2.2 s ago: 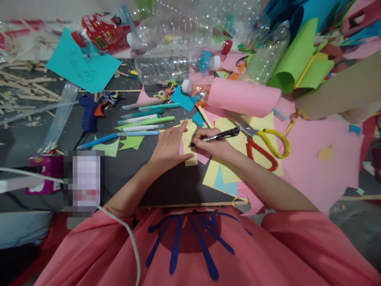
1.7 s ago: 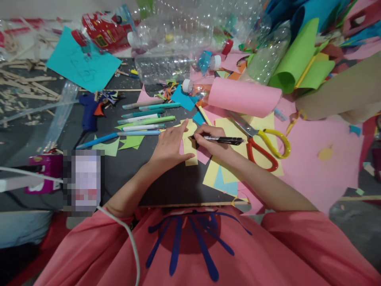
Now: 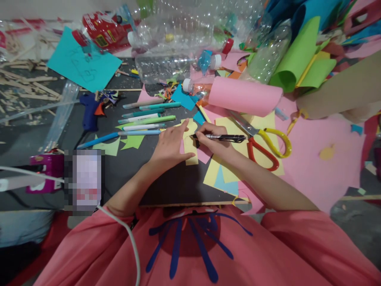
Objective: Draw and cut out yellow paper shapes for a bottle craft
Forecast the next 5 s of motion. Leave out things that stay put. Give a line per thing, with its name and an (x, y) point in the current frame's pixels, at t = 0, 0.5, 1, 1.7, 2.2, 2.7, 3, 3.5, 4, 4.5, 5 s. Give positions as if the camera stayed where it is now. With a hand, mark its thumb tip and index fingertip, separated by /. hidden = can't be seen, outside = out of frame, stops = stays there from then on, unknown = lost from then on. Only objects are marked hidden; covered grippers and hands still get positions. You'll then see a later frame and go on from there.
black pen: (220, 137) (218, 139) (217, 138) (216, 138) (218, 136) (226, 131) (223, 132) (223, 131) (222, 132) stops
right hand: (196, 134)/(199, 141) (191, 138)/(192, 142) (192, 141)/(197, 146) (194, 141)/(199, 146) (197, 140)/(201, 145) (202, 130)/(207, 137) (199, 132)/(203, 138) (200, 133)/(206, 140) (200, 137)/(206, 143) (200, 135)/(207, 141) (198, 132)/(202, 139)

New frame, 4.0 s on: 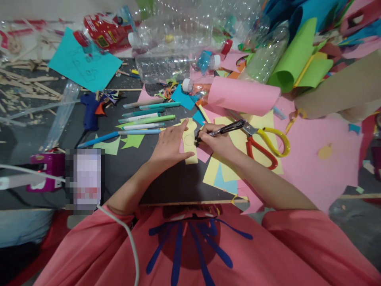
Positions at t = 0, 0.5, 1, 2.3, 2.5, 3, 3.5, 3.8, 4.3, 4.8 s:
black pen: (221, 131) (222, 131) (221, 133) (222, 138) (218, 139) (217, 139) stops
yellow paper strip: (190, 145) (190, 145) (190, 144) (188, 135) stops
left hand: (191, 152)/(188, 120) (191, 153)/(188, 120) (192, 153)/(188, 120) (193, 147)/(189, 126) (190, 149)/(189, 126) (190, 152)/(188, 126) (190, 152)/(188, 126) (190, 152)/(189, 126) (190, 150)/(189, 126) (186, 141)/(188, 126)
right hand: (199, 136)/(206, 142) (200, 134)/(206, 141) (198, 131)/(202, 138) (195, 132)/(200, 138) (193, 137)/(198, 141) (194, 138)/(199, 142) (194, 139)/(198, 144) (193, 141)/(197, 145) (193, 143)/(199, 147) (193, 144)/(198, 148)

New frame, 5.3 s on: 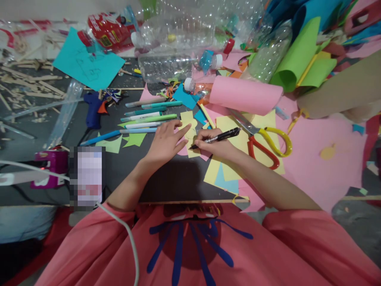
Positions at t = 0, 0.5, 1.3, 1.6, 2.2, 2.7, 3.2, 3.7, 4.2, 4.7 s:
black pen: (217, 138) (216, 138) (215, 137) (215, 138) (225, 132) (221, 135) (222, 134) (223, 133) (227, 130) (224, 133)
right hand: (194, 144)/(200, 149) (193, 145)/(202, 150) (194, 148)/(203, 151) (196, 148)/(204, 151) (199, 127)/(198, 135) (196, 133)/(199, 141) (197, 133)/(200, 141) (198, 133)/(202, 142) (201, 132)/(202, 141) (200, 132)/(205, 143)

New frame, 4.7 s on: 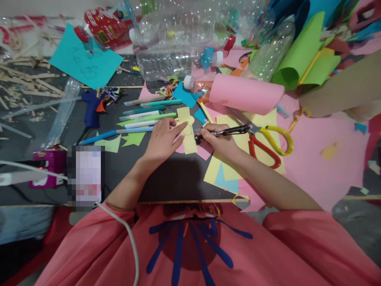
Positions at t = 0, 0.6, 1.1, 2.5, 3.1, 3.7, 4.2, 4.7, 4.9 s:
black pen: (224, 133) (224, 132) (221, 135) (237, 127) (222, 133) (220, 134) (219, 135) stops
yellow paper strip: (188, 131) (187, 131) (187, 131) (193, 146) (193, 149) stops
left hand: (182, 136)/(186, 124) (182, 136)/(186, 124) (182, 136)/(186, 124) (192, 146)/(194, 140) (193, 149)/(192, 129) stops
right hand: (200, 132)/(205, 142) (200, 135)/(202, 145) (197, 140)/(202, 149) (210, 117)/(206, 130) (193, 135)/(202, 143) (194, 136)/(202, 143) (193, 135)/(198, 141) stops

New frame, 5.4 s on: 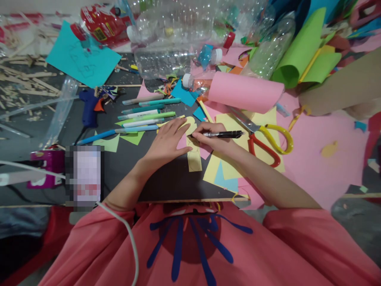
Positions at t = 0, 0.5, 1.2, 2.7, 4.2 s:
black pen: (216, 135) (216, 134) (219, 133) (218, 134) (224, 128)
right hand: (191, 134)/(194, 139) (191, 133)/(194, 137) (194, 132)/(199, 138) (194, 129)/(198, 135) (199, 134)/(208, 141)

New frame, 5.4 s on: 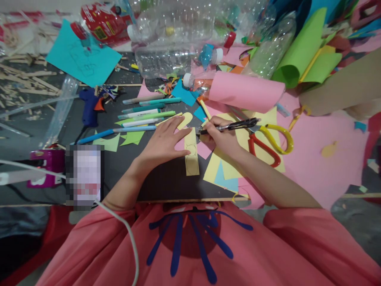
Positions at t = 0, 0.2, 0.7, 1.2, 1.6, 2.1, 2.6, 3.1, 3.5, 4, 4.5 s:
black pen: (229, 127) (230, 126) (225, 128) (226, 127) (227, 126) (227, 126) (228, 125) (228, 125) (234, 128) (219, 134) (224, 136)
yellow paper strip: (191, 152) (193, 153) (193, 153) (193, 153) (193, 154) (193, 153) (193, 153) (193, 153) (193, 153) (192, 149) (183, 136)
left hand: (190, 152)/(191, 130) (191, 154)/(194, 134) (191, 155)/(194, 137) (191, 154)/(194, 137) (191, 154)/(194, 137) (190, 154)/(193, 137) (191, 154)/(194, 138) (191, 154)/(194, 138) (192, 153)/(191, 130) (190, 151)/(191, 135) (187, 128)/(173, 131)
right hand: (202, 123)/(211, 134) (203, 118)/(210, 132) (199, 122)/(207, 133) (200, 123)/(208, 133) (202, 123)/(209, 133) (202, 124)/(210, 133) (202, 126)/(213, 134) (203, 127)/(212, 135) (207, 116)/(205, 127) (198, 125)/(193, 127) (202, 127)/(195, 121)

